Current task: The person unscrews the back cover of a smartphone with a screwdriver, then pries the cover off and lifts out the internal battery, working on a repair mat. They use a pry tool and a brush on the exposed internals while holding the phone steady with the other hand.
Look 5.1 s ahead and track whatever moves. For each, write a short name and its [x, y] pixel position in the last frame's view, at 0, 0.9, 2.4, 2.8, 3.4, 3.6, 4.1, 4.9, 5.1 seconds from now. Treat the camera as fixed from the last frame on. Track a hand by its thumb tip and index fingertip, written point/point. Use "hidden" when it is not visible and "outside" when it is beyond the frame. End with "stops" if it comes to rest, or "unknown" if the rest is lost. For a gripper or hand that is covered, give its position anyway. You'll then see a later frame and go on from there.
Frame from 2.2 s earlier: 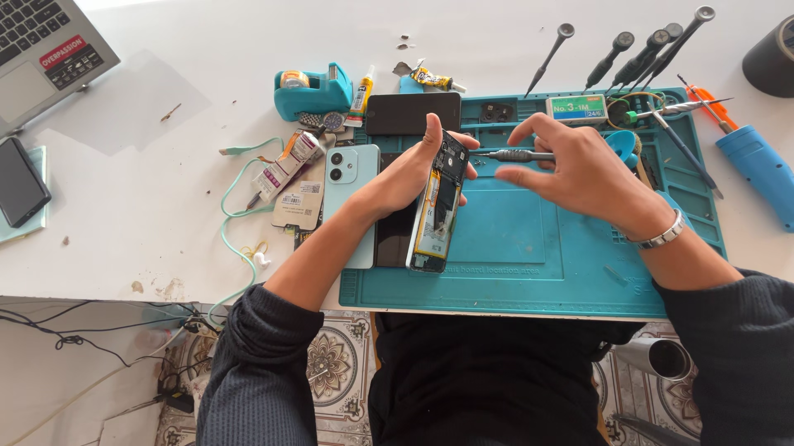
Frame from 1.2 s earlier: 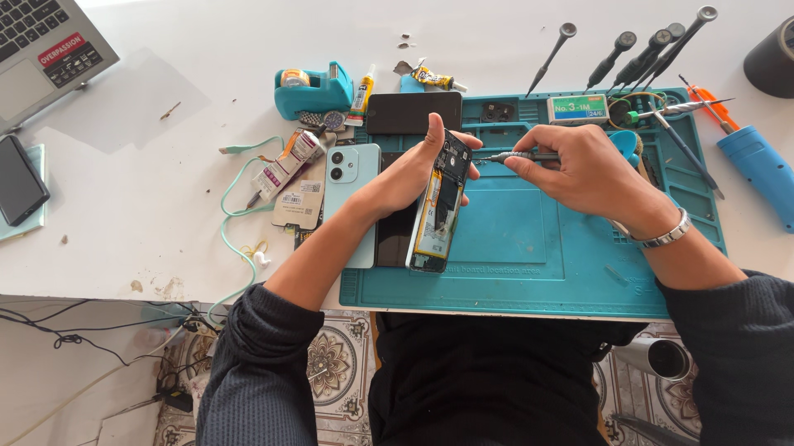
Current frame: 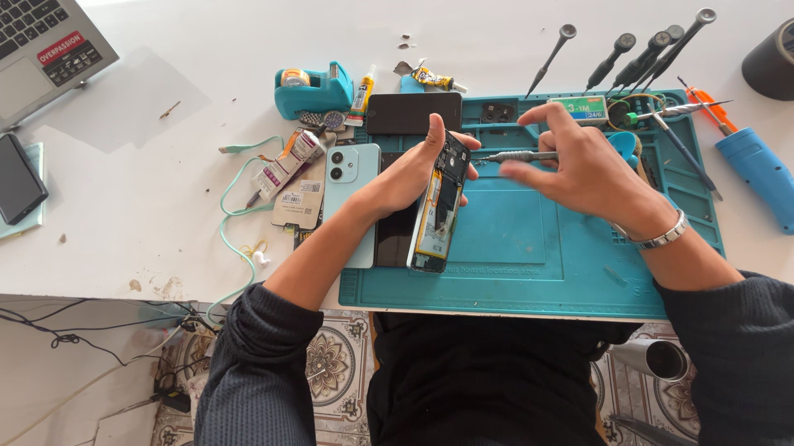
opened smartphone with exposed battery: [439, 202] [451, 211] [442, 214] [444, 215] [440, 217] [441, 219] [442, 220] [439, 216] [438, 214]
dark precision screwdriver: [521, 156] [503, 177] [505, 162] [505, 162] [489, 179] [490, 179] [495, 172] [502, 163] [491, 170]
left hand: [429, 119]/[477, 148] [445, 136]/[490, 152] [437, 135]/[474, 128] [438, 137]/[476, 125] [435, 138]/[475, 132] [435, 138]/[477, 133] [439, 142]/[478, 134] [437, 134]/[464, 129] [437, 129]/[458, 134]
right hand: [511, 173]/[528, 127] [497, 186]/[496, 169] [487, 170]/[485, 170] [484, 169]/[486, 171] [472, 186]/[485, 172] [470, 187]/[484, 172] [479, 185]/[486, 177] [489, 179]/[496, 163] [488, 185]/[492, 166]

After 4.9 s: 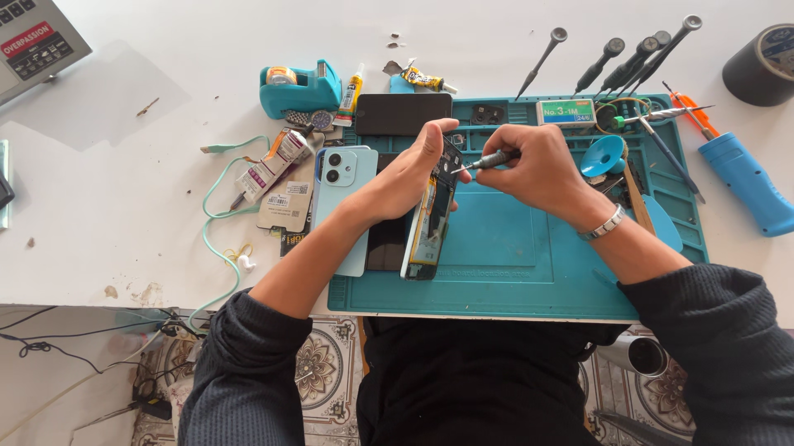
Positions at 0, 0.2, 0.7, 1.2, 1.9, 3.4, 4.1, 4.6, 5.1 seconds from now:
dark precision screwdriver: [494, 159] [482, 165] [490, 175] [478, 172] [508, 153] [503, 167] [508, 158] [508, 154] [510, 152]
left hand: [430, 127]/[456, 124] [430, 122]/[450, 128] [434, 118]/[448, 128] [417, 118]/[459, 141] [379, 118]/[465, 147] [416, 161]/[467, 160] [425, 146]/[465, 164] [427, 145]/[466, 161] [432, 143]/[467, 157]
right hand: [480, 175]/[487, 158] [479, 180]/[483, 161] [486, 185]/[480, 171] [485, 177]/[470, 162] [499, 165]/[499, 143] [486, 174]/[494, 160] [492, 176]/[507, 130] [497, 174]/[518, 123] [502, 175]/[516, 128]

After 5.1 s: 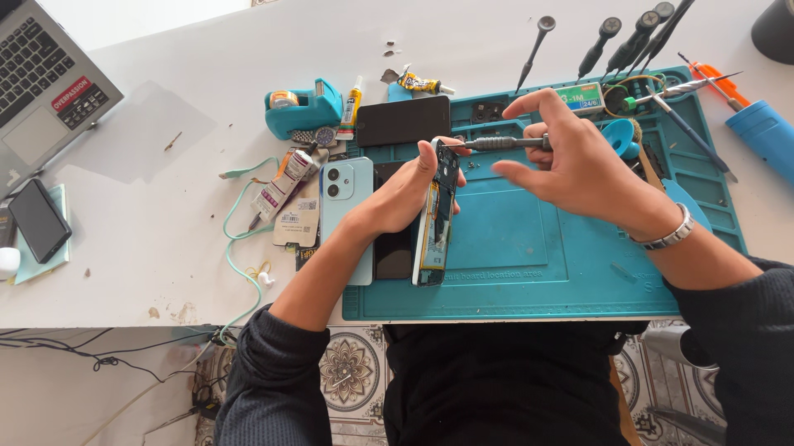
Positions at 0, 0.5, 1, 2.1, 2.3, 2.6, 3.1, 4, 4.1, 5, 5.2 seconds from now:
opened smartphone with exposed battery: [435, 213] [435, 212] [434, 213] [437, 210] [438, 209] [440, 208] [439, 207] [440, 207] [440, 207] [448, 211] [456, 215]
dark precision screwdriver: [506, 144] [506, 143] [504, 145] [508, 139] [508, 140] [515, 124] [507, 137] [512, 133] [512, 136] [540, 97] [553, 94]
left hand: [421, 145]/[467, 152] [419, 140]/[466, 147] [418, 142]/[465, 146] [423, 140]/[470, 151] [422, 138]/[471, 149] [423, 137]/[473, 148] [422, 136]/[472, 145] [424, 136]/[474, 147] [424, 137]/[474, 146] [449, 152]/[477, 152] [469, 157]/[484, 164]
right hand: [500, 168]/[511, 118] [498, 150]/[502, 144] [489, 153]/[498, 143] [494, 157]/[515, 113] [500, 155]/[507, 124] [508, 135]/[516, 127] [497, 147]/[508, 137] [502, 141]/[515, 134] [501, 143]/[514, 136] [487, 153]/[525, 146] [484, 154]/[528, 136]

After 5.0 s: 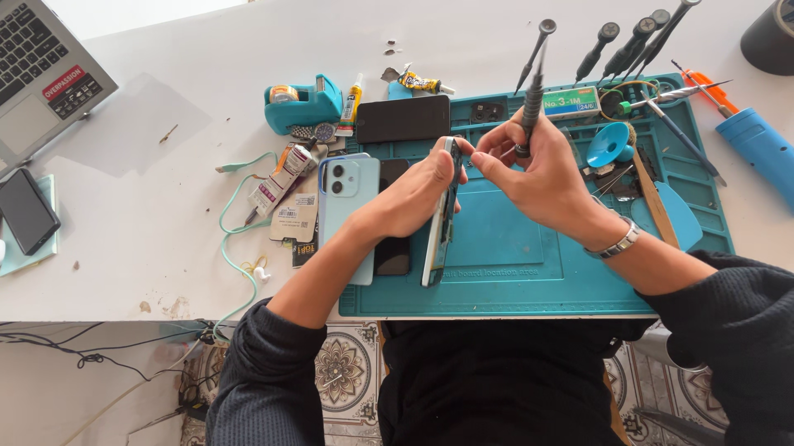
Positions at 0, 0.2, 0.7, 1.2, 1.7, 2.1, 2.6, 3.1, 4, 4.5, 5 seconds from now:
opened smartphone with exposed battery: [442, 212] [450, 217] [466, 214] [460, 216] [442, 206] [440, 205] [442, 206] [450, 214] [463, 214] stops
dark precision screwdriver: [533, 102] [546, 98] [562, 92] [554, 95] [507, 146] [506, 143] [512, 139] [537, 123] [534, 132] [529, 140] [539, 113]
light mint phone back cover: [351, 221] [355, 224] [356, 222] [356, 222] [356, 222] [356, 222] [356, 222] [356, 222] [360, 225] [370, 228] [369, 227]
left hand: [444, 154]/[470, 155] [463, 159]/[478, 166] [484, 160]/[484, 156] [474, 155]/[488, 162] [417, 125]/[480, 145] [416, 123]/[477, 143] [417, 124]/[482, 148] [446, 143]/[481, 170] [464, 149]/[498, 156] [468, 149]/[501, 162] [465, 143]/[495, 150]
right hand: [481, 156]/[518, 149] [478, 157]/[521, 139] [494, 147]/[534, 131] [497, 148]/[533, 137] [501, 149]/[527, 161] [497, 147]/[521, 159] [505, 141]/[531, 157] [481, 152]/[528, 153] [489, 153]/[529, 154] [484, 147]/[521, 151] [497, 140]/[533, 132]

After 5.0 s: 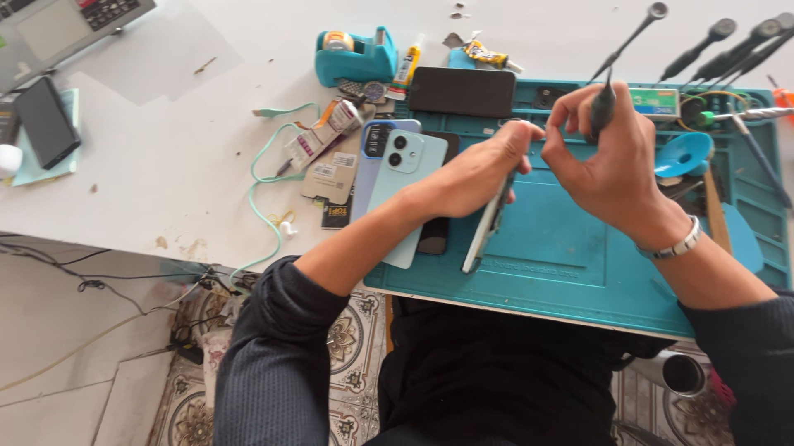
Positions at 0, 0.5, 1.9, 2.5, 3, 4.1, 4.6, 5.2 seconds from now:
opened smartphone with exposed battery: [491, 201] [484, 191] [472, 187] [471, 187] [475, 187] [490, 189] stops
dark precision screwdriver: [602, 109] [550, 106] [574, 130] [547, 145] [548, 143] [575, 137] [583, 134] [568, 138]
left hand: [518, 127]/[540, 142] [491, 98]/[525, 132] [458, 92]/[534, 118] [454, 93]/[528, 122] [459, 102]/[529, 119] [497, 113]/[537, 125] [489, 107]/[531, 124] [488, 107]/[530, 124]
right hand: [549, 131]/[590, 128] [538, 145]/[562, 128] [562, 131]/[563, 133] [533, 157]/[542, 134] [537, 154]/[544, 139] [568, 156]/[594, 106] [576, 143]/[582, 134] [559, 150]/[563, 137]

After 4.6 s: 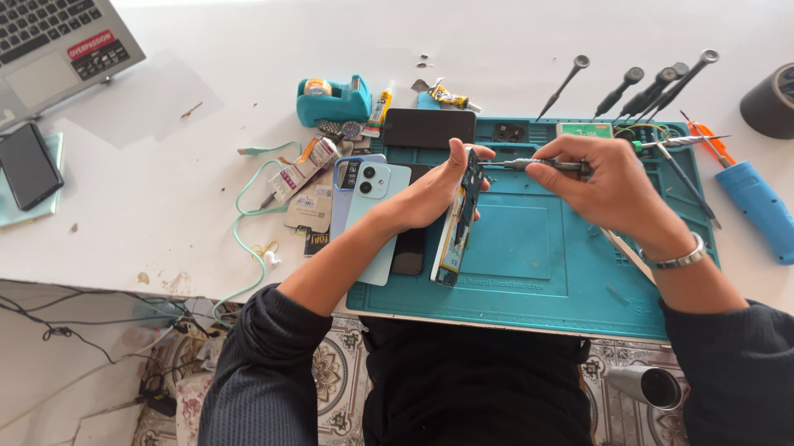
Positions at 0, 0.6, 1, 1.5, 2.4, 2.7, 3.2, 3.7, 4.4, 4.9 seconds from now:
opened smartphone with exposed battery: [457, 218] [456, 217] [457, 217] [455, 217] [454, 218] [455, 216] [464, 221] [467, 223] [479, 219] [473, 216]
dark precision screwdriver: [537, 165] [525, 169] [524, 169] [521, 174] [522, 170] [521, 166] [495, 167] [496, 166] [516, 166] [513, 170]
left hand: [452, 144]/[493, 158] [451, 144]/[492, 158] [451, 146]/[491, 158] [450, 146]/[489, 159] [449, 146]/[485, 156] [450, 146]/[487, 157] [473, 164]/[499, 161] [478, 166]/[498, 166] [512, 197]/[513, 162] [506, 208]/[509, 162]
right hand: [532, 173]/[537, 165] [517, 179]/[521, 168] [517, 179]/[520, 168] [514, 178]/[517, 171] [511, 190]/[528, 142] [518, 183]/[525, 167] [486, 180]/[489, 169] [483, 174]/[489, 166] [510, 172]/[512, 163] [500, 178]/[500, 167]

